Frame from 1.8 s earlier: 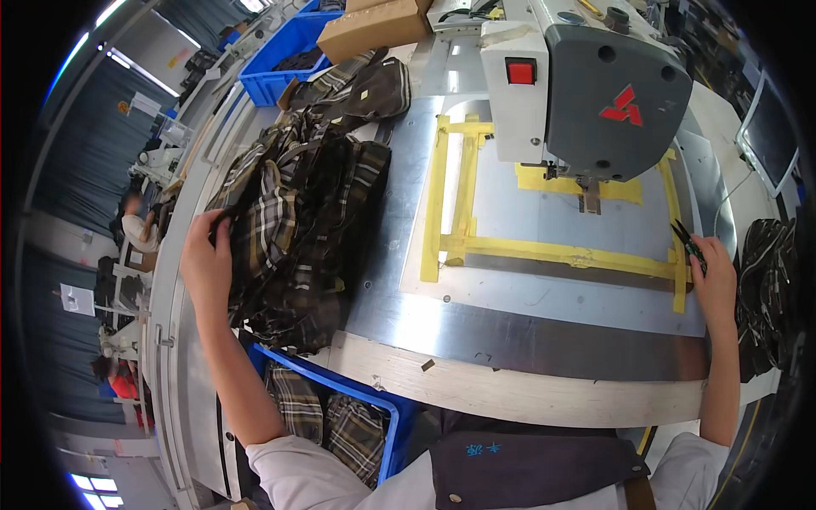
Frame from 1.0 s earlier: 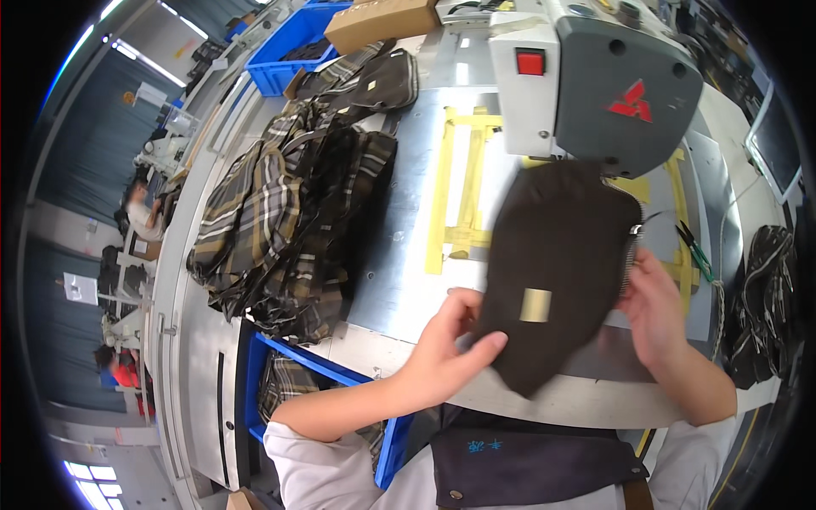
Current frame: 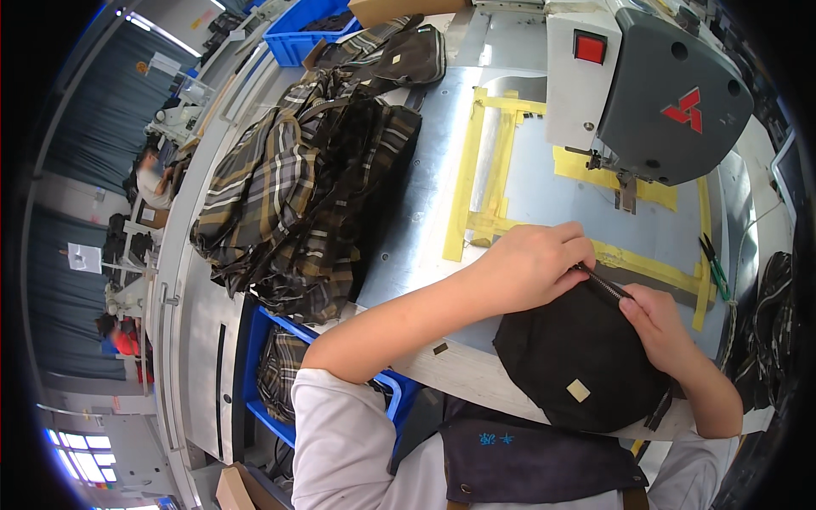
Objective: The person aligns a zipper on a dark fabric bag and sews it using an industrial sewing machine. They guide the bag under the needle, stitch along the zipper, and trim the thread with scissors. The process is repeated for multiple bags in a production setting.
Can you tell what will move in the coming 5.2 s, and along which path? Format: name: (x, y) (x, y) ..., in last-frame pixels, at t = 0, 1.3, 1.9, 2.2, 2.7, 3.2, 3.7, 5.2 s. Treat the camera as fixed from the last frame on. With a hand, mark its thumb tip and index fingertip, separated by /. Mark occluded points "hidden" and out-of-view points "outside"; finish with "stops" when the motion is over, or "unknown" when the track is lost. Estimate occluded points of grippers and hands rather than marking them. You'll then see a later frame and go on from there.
dark fabric bag with zipper: (580, 352) (583, 312) (563, 318) stops
left hand: (578, 276)/(580, 267) (593, 221)/(588, 210) (601, 243)/(599, 235) (593, 252)/(603, 248) (588, 262)/(599, 256) (592, 263)/(604, 259) (599, 263)/(601, 259) (584, 252)/(593, 240)
right hand: (624, 301)/(615, 298) (621, 232)/(620, 237) (617, 252)/(614, 245) (618, 258)/(614, 251) (611, 284)/(611, 269) (611, 266)/(610, 260) (614, 248)/(611, 253) (616, 278)/(615, 256)

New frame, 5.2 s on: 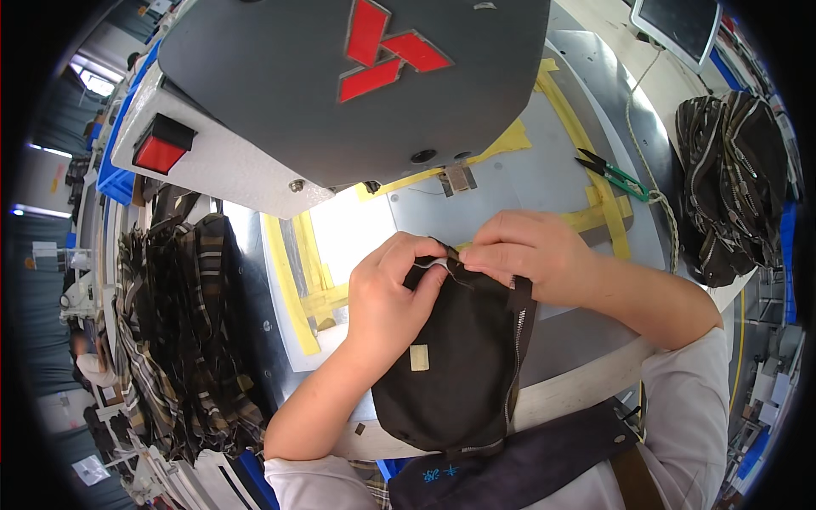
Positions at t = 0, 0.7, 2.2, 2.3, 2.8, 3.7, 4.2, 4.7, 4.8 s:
left hand: (438, 267)/(436, 253) (445, 268)/(449, 255) (452, 272)/(447, 260) (453, 276)/(449, 265) (443, 262)/(434, 255) (449, 266)/(446, 260) (452, 264)/(444, 253) (443, 256)/(436, 248) (442, 255)/(434, 249)
right hand: (490, 272)/(468, 260) (471, 255)/(474, 249) (480, 260)/(479, 252) (477, 259)/(476, 252) (474, 263)/(471, 253) (470, 254)/(475, 250) (472, 260)/(474, 251) stops

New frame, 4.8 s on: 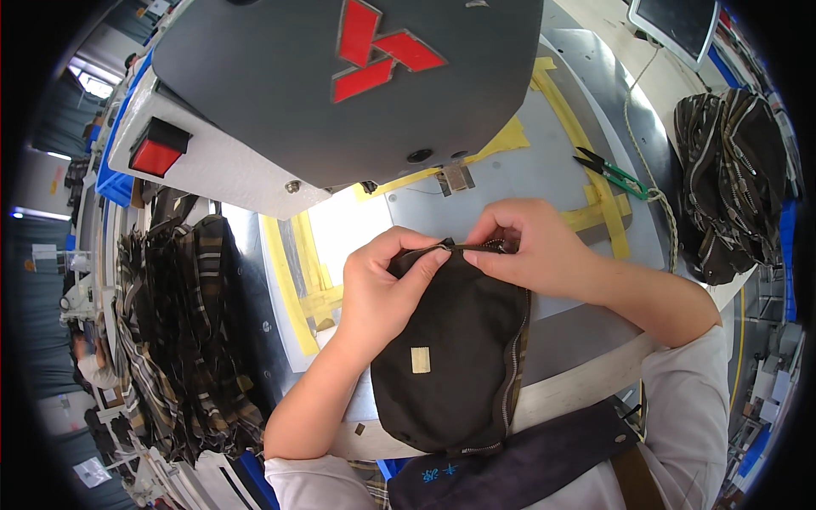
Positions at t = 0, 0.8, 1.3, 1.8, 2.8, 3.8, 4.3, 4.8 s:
dark fabric bag with zipper: (453, 347) (454, 347) (454, 342) (466, 330) (480, 295) stops
left hand: (441, 254)/(433, 248) (443, 251)/(438, 242) (439, 242)/(433, 235) (442, 228)/(430, 226) (439, 190)/(427, 184) (438, 171)/(422, 171) (445, 222)/(445, 195) (449, 233)/(447, 200)
right hand: (471, 260)/(478, 251) (465, 252)/(470, 242) (471, 250)/(477, 239) (478, 216)/(482, 210) (478, 175)/(479, 168) (480, 204)/(461, 183) (478, 204)/(462, 185) (479, 181)/(479, 167)

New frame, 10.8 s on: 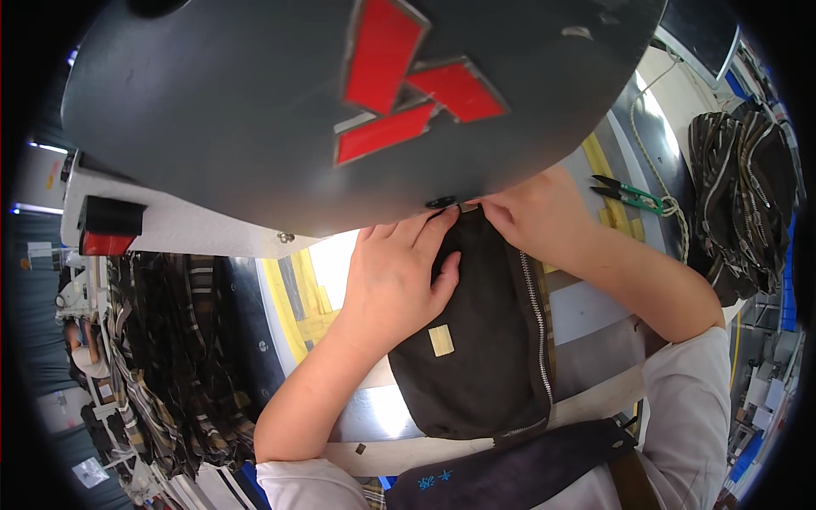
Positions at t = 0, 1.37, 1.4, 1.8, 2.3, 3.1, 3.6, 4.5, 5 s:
left hand: (445, 256)/(452, 215) (445, 259)/(452, 212) (444, 260)/(452, 211) (446, 259)/(452, 208) (441, 262)/(444, 214) (439, 257)/(445, 209) (435, 244)/(436, 199) (440, 251)/(442, 218) (439, 248)/(441, 215)
right hand: (490, 206)/(482, 200) (503, 231)/(478, 206) (505, 234)/(480, 208) (501, 234)/(481, 210) (503, 236)/(483, 212) (503, 230)/(482, 207) (497, 214)/(476, 192) (504, 234)/(482, 210) (504, 231)/(481, 208)

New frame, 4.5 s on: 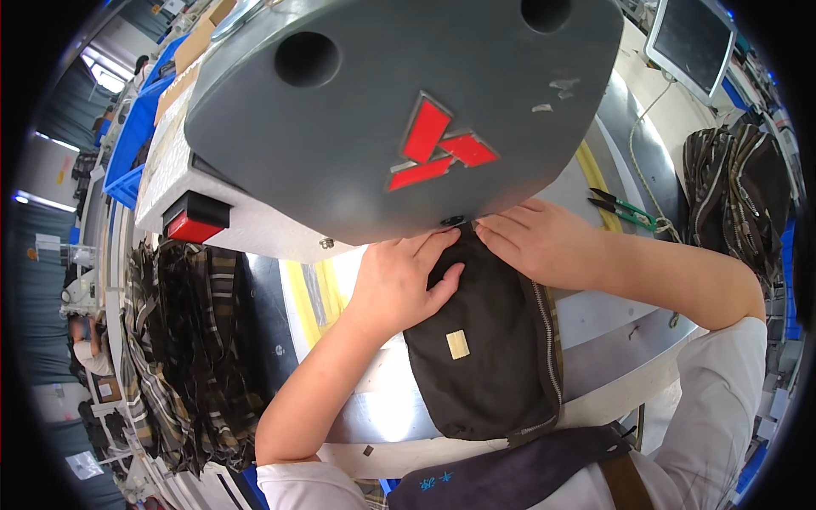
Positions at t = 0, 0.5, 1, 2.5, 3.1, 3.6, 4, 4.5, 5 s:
dark fabric bag with zipper: (485, 331) (484, 330) (481, 320) (471, 395) (471, 393) (476, 394) (483, 405) (480, 399) (472, 388)
green-handled thread snips: (624, 210) (624, 210) (624, 210) (626, 227) (509, 257) (536, 261) (536, 261) (536, 261) (590, 214)
left hand: (450, 266)/(452, 236) (449, 263)/(452, 233) (446, 247)/(447, 220) (465, 324)/(466, 304) (466, 325)/(468, 305) (470, 323)/(474, 312) (477, 366)/(482, 370) (476, 329)/(475, 325) (459, 294)/(455, 286)
right hand: (508, 251)/(488, 229) (508, 248)/(488, 227) (505, 234)/(485, 211) (620, 223)/(616, 199) (502, 264)/(508, 248) (514, 302)/(514, 287) (523, 352)/(521, 351) (518, 321)/(515, 306) (572, 229)/(573, 205)

